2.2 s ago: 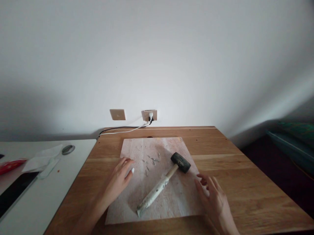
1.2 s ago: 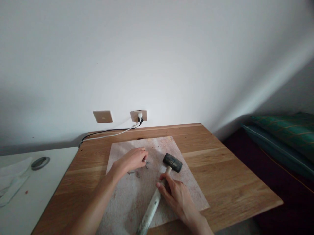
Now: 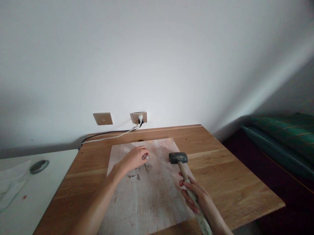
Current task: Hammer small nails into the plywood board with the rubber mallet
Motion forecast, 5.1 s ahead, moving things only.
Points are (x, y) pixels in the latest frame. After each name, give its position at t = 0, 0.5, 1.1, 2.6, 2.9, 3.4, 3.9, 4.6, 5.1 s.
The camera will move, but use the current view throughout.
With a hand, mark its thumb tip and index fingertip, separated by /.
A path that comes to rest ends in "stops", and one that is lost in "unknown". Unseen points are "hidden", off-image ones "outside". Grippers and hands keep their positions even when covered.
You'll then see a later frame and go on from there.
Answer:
rubber mallet with pale handle: (185, 175) (182, 168) (183, 169) (184, 167) (184, 168) (184, 167) (186, 166) (179, 154) (178, 156)
small silver nail: (146, 157) (150, 154) (151, 155) (162, 145) (164, 145) stops
left hand: (143, 158)/(148, 159) (143, 156)/(151, 154) (143, 156)/(152, 154) (159, 148)/(163, 148) (161, 146)/(166, 145) (161, 146)/(167, 146) (162, 146)/(167, 145) (163, 147)/(167, 141) (162, 147)/(167, 142)
right hand: (184, 180)/(178, 175) (185, 176)/(184, 172) (184, 175)/(183, 170) (182, 175)/(181, 167) (183, 176)/(182, 167) (183, 175)/(183, 168) (184, 173)/(183, 165) (176, 160)/(177, 162) (175, 162)/(175, 164)

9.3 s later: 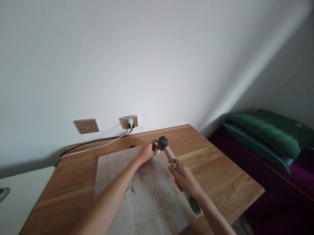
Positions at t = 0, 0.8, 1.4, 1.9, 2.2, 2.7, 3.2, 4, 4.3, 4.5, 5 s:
rubber mallet with pale handle: (170, 158) (170, 158) (170, 159) (170, 159) (170, 159) (173, 159) (178, 167) stops
left hand: (156, 151)/(160, 145) (156, 151)/(160, 145) (156, 152)/(160, 146) (155, 151)/(160, 145) (155, 151)/(160, 145) (156, 152)/(160, 146) (147, 170)/(150, 166) (150, 152)/(153, 153) (150, 150)/(154, 151) (148, 151)/(152, 151) (150, 152)/(154, 153)
right hand: (168, 166)/(167, 164) (169, 166)/(167, 165) (169, 166)/(168, 165) (169, 166)/(168, 166) (170, 166)/(168, 165) (172, 167)/(170, 165) (176, 177)/(174, 175) stops

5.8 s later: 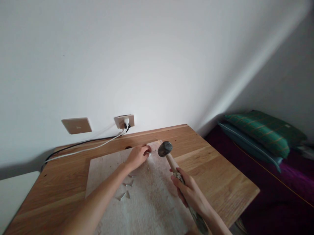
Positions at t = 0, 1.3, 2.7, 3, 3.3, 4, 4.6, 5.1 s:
rubber mallet with pale handle: (173, 165) (163, 161) (163, 163) (162, 163) (168, 168) (173, 172) stops
left hand: (147, 153)/(151, 154) (146, 154)/(151, 148) (145, 154)/(151, 147) (145, 155)/(151, 147) (146, 156)/(149, 149) (138, 155)/(141, 155) (141, 155)/(143, 155) (142, 156)/(143, 156)
right hand: (171, 175)/(169, 172) (162, 169)/(160, 168) (162, 171)/(161, 171) (160, 172)/(161, 172) (168, 179)/(167, 179) (172, 183)/(170, 180) stops

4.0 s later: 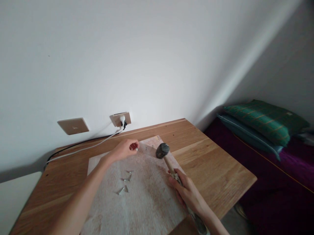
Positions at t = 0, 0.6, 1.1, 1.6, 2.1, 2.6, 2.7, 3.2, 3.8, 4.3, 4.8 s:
rubber mallet with pale handle: (170, 166) (170, 166) (170, 166) (167, 161) (152, 159) (152, 160) (152, 160) (159, 169) stops
small silver nail: (130, 172) (130, 172) (130, 172) (130, 172) (130, 172) (130, 172) (130, 172) (130, 172) (133, 170) (131, 151) (133, 152)
left hand: (135, 151)/(138, 151) (138, 151)/(140, 151) (139, 152)/(140, 152) (139, 152)/(140, 151) (136, 153)/(142, 145) (135, 153)/(142, 145) (136, 153)/(142, 145) (135, 158)/(137, 152) (130, 170)/(131, 170) (129, 153)/(129, 153) (130, 154)/(134, 156)
right hand: (168, 176)/(168, 173) (168, 175)/(167, 173) (168, 176)/(168, 174) (165, 170)/(164, 169) (151, 168)/(151, 168) (151, 169)/(151, 169) (151, 169)/(151, 168) (158, 180)/(158, 178) stops

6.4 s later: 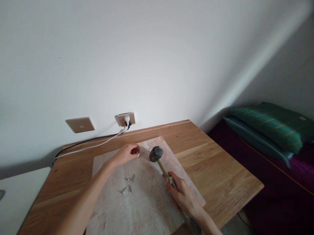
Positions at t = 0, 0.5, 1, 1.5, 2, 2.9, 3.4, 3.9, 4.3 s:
rubber mallet with pale handle: (164, 170) (165, 171) (165, 171) (159, 166) (149, 164) (161, 175) (165, 175) stops
small silver nail: (128, 179) (128, 179) (128, 179) (128, 179) (128, 179) (128, 179) (131, 178) (129, 155) (131, 154)
left hand: (138, 155)/(139, 155) (138, 154)/(140, 151) (137, 154)/(138, 155) (135, 155)/(139, 149) (133, 155)/(138, 148) (130, 174)/(131, 168) (126, 176)/(127, 177) (127, 157)/(130, 159) (129, 156)/(132, 158)
right hand: (164, 180)/(163, 176) (163, 180)/(163, 178) (163, 180)/(163, 179) (156, 176)/(157, 175) (147, 174)/(149, 173) (160, 189)/(160, 186) (162, 186)/(161, 183) stops

